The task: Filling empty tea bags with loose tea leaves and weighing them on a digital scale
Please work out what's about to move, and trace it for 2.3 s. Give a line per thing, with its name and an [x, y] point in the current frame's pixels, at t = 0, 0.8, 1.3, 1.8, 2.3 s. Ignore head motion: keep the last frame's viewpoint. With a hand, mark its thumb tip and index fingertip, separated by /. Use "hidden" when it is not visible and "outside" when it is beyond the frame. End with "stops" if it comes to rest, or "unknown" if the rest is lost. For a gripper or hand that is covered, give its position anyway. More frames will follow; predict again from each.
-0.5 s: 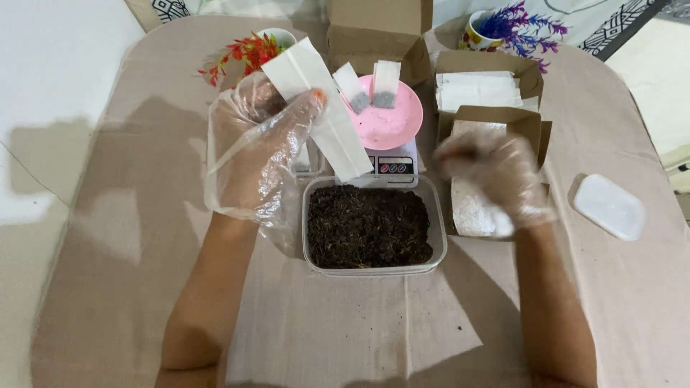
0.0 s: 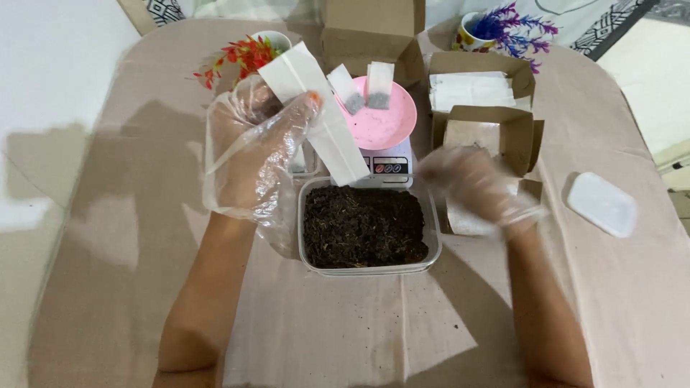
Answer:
left hand: [315, 101]/[308, 79] [317, 106]/[315, 85] [313, 101]/[311, 89] [308, 101]/[305, 94] [316, 102]/[310, 97]
right hand: [440, 172]/[412, 174] [395, 239]/[373, 243] [389, 211]/[383, 210] [375, 225]/[375, 213] [394, 197]/[382, 193]

